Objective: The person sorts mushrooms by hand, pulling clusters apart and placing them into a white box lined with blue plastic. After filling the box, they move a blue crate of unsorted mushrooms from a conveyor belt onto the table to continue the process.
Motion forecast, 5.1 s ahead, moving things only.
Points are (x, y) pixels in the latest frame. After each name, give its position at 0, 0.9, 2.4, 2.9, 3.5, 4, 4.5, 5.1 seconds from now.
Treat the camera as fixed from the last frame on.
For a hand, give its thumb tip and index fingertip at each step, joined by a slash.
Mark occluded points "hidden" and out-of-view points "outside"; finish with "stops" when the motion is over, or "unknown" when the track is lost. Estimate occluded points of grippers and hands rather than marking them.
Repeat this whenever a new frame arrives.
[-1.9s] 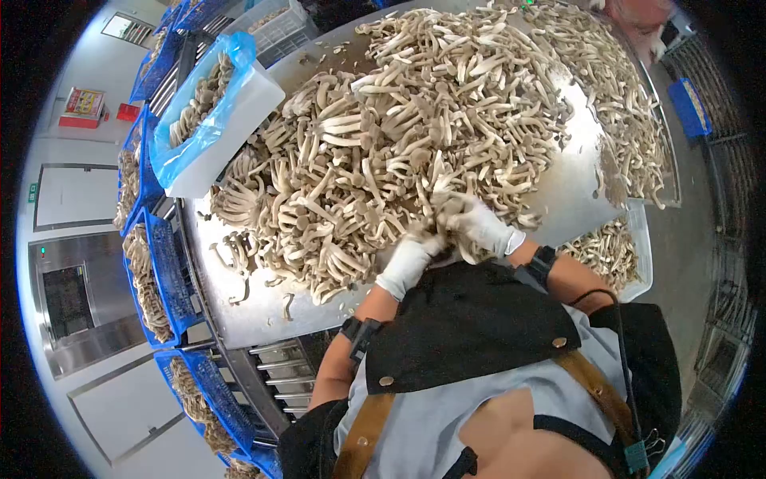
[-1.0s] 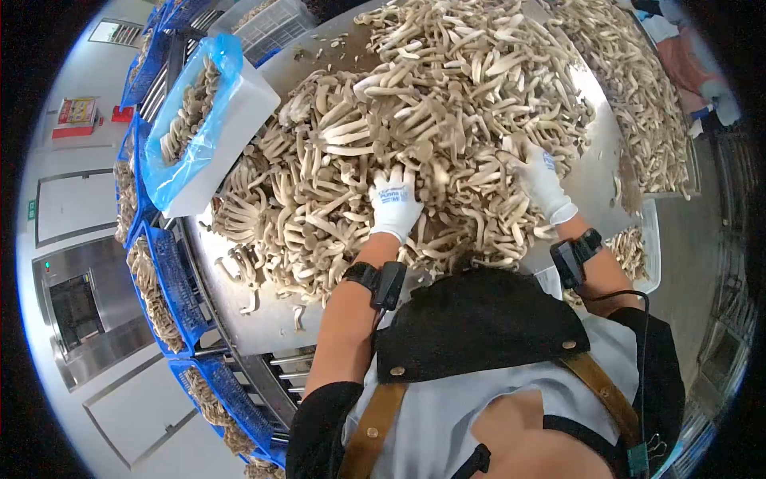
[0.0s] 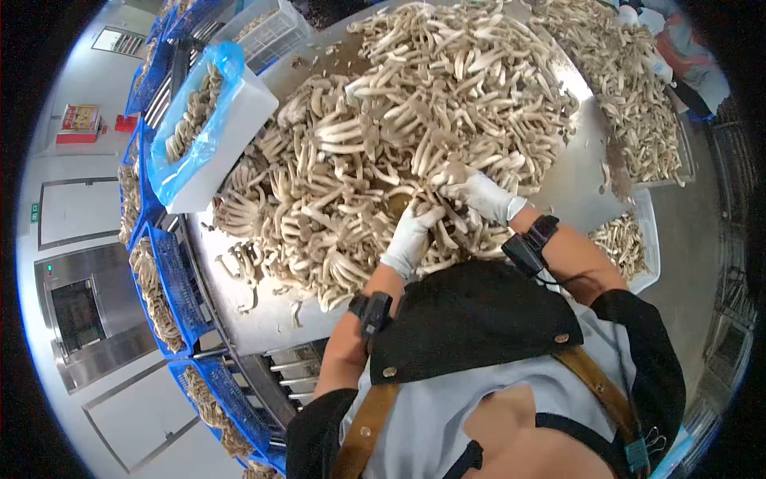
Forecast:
left hand: (439, 212)/(437, 197) (441, 157)/(443, 150) (370, 237)/(348, 213) (368, 239)/(360, 218) (367, 246)/(354, 220) (378, 222)/(357, 200) (396, 199)/(388, 186) (375, 257)/(357, 221)
right hand: (450, 191)/(438, 174) (438, 188)/(450, 147) (450, 259)/(435, 236) (434, 175)/(442, 163) (413, 188)/(415, 173) (442, 183)/(436, 162) (446, 181)/(443, 174) (447, 167)/(452, 160)

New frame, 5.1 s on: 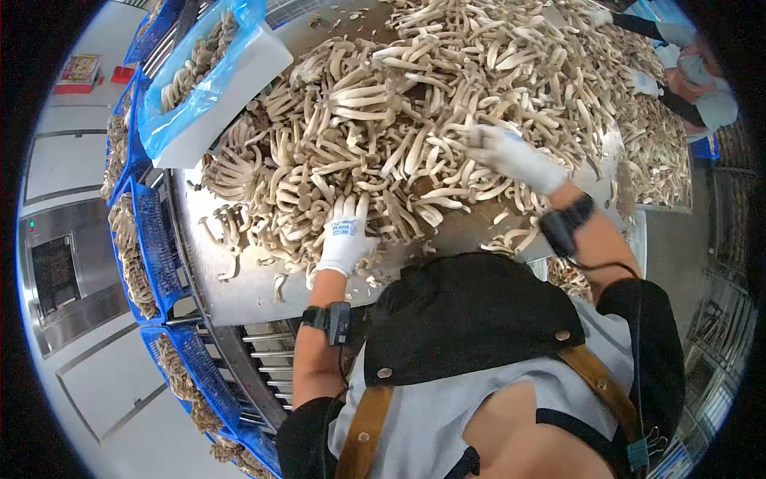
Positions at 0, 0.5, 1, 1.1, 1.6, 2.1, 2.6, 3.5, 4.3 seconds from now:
left hand: (376, 238)/(363, 196) (472, 195)/(467, 179) (455, 220)/(453, 191) (435, 204)/(427, 181) (410, 207)/(382, 172) (408, 241)/(383, 207) (465, 192)/(446, 163) (368, 176)/(353, 164) (415, 201)/(405, 186)
right hand: (472, 155)/(476, 148) (470, 208)/(477, 174) (447, 204)/(443, 193) (457, 189)/(457, 177) (476, 166)/(488, 134) (488, 170)/(494, 150) (481, 197)/(484, 157) (476, 186)/(477, 145) (434, 198)/(426, 179)

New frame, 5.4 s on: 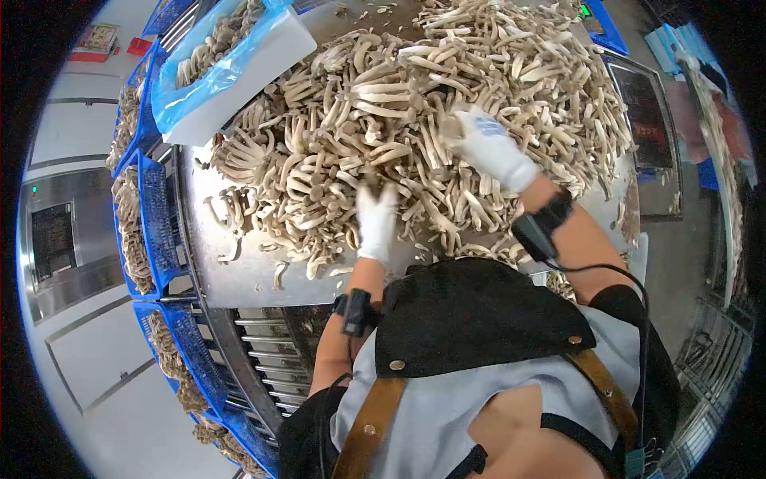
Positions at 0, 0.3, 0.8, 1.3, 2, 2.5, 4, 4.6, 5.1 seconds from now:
long-stemmed mushroom bunch: (383, 98) (383, 98) (437, 114) (437, 142) (409, 179) (393, 202) (243, 225) (184, 125) (237, 42)
left hand: (393, 183)/(380, 175) (428, 187)/(419, 144) (442, 102)/(439, 90) (411, 147)/(444, 136) (422, 204)/(430, 172) (330, 211)/(360, 196) (210, 221)/(225, 199) (174, 199)/(174, 153) (188, 215)/(194, 201)
right hand: (447, 151)/(450, 120) (453, 141)/(455, 114) (442, 128)/(459, 98) (469, 169)/(475, 93) (464, 216)/(460, 167) (443, 229)/(439, 171) (275, 272)/(264, 229) (164, 168)/(192, 101) (237, 61)/(236, 42)

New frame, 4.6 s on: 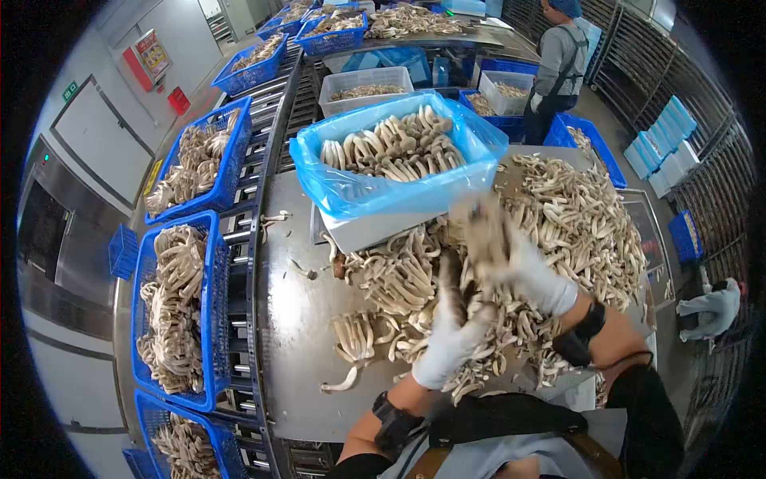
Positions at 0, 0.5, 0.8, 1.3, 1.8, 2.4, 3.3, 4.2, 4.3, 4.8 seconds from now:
long-stemmed mushroom bunch: (485, 234) (417, 157) (411, 160) (425, 158) (425, 158) (425, 158) (425, 158) (425, 158) (425, 158) hidden
small mushroom cluster: (357, 335) (357, 335) (357, 335) (359, 330) (403, 334) (434, 377) (437, 339) (453, 127) (445, 149) hidden
left hand: (490, 308)/(454, 256) (363, 331)/(358, 315) (338, 339)/(336, 324) (371, 345)/(335, 328) (413, 363)/(411, 339) (420, 405)/(450, 382) (460, 355)/(443, 335) (441, 320)/(434, 302) (431, 318)/(424, 298) (428, 330)/(423, 315)
right hand: (481, 270)/(484, 211) (422, 179)/(414, 156) (412, 162)/(423, 137) (403, 166)/(413, 131) (420, 385)/(416, 317) (475, 390)/(453, 366) (460, 388)/(460, 329) (456, 138)/(457, 114) (448, 158)/(449, 145) (485, 177)/(485, 159)

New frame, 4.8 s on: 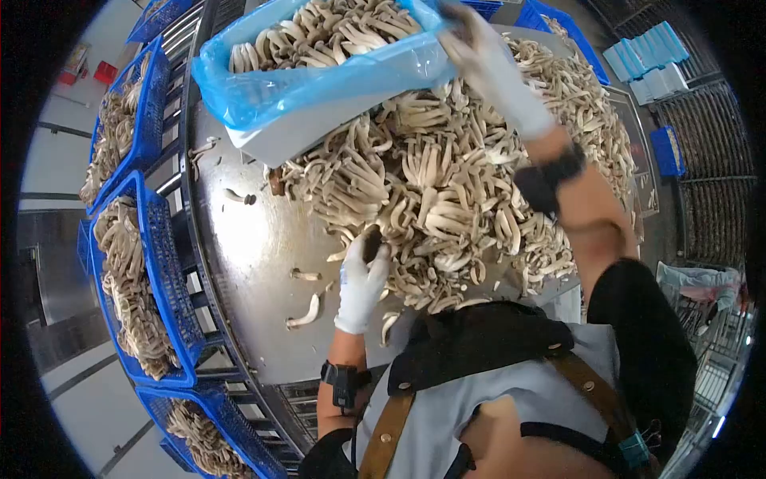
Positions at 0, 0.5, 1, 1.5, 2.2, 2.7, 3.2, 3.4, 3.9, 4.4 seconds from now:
thick-stemmed mushroom cluster: (448, 216) (432, 209) (484, 243) (514, 251) (589, 254) (575, 247) (559, 255) (534, 250) (519, 252) (501, 228)
left hand: (385, 247)/(376, 228) (417, 283)/(405, 260) (427, 320)/(412, 297) (480, 323)/(469, 302) (602, 284)/(576, 230) (600, 288)/(552, 221) (557, 292)/(525, 214) (527, 277)/(512, 217) (502, 285)/(492, 224) (544, 252)/(472, 219)
right hand: (438, 43)/(437, 21) (428, 225)/(426, 199) (493, 263)/(469, 234) (527, 258)/(511, 243) (602, 289)/(599, 245) (582, 284)/(582, 251) (578, 281)/(583, 254) (554, 281)/(549, 270) (542, 298)/(532, 275) (568, 276)/(549, 206)

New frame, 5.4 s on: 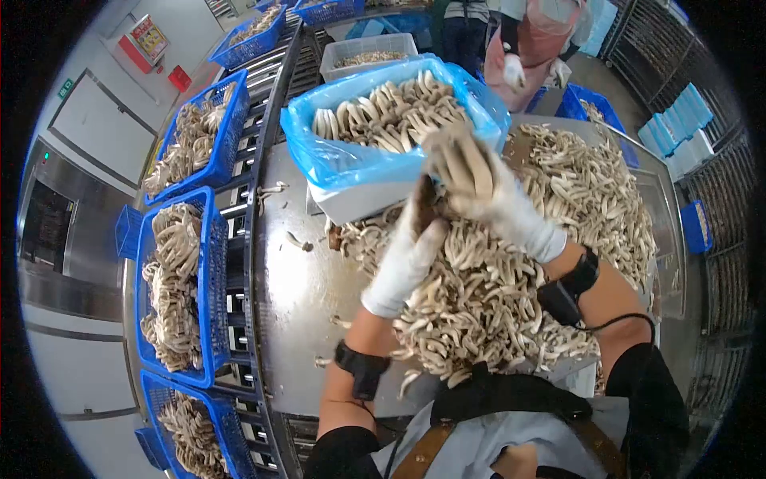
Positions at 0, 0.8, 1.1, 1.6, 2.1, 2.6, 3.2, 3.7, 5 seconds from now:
thick-stemmed mushroom cluster: (457, 162) (334, 163) (346, 152) stops
large-capped mushroom cluster: hidden hidden hidden hidden (514, 301) (558, 307) (539, 294) (534, 302) (510, 281)
left hand: (440, 219)/(420, 171) (343, 225)/(339, 215) (346, 256)/(344, 242) (423, 301)/(409, 286) (517, 313)/(511, 301) (569, 337)/(542, 289) (530, 322)/(541, 295) (534, 330)/(533, 296) (535, 310)/(533, 291)
right hand: (452, 203)/(457, 140) (326, 179)/(347, 167) (406, 178)/(401, 150) (504, 312)/(499, 299) (526, 301)/(524, 271) (551, 360)/(570, 288) (568, 356)/(571, 330) (562, 351)/(552, 314) (583, 294)/(572, 255)

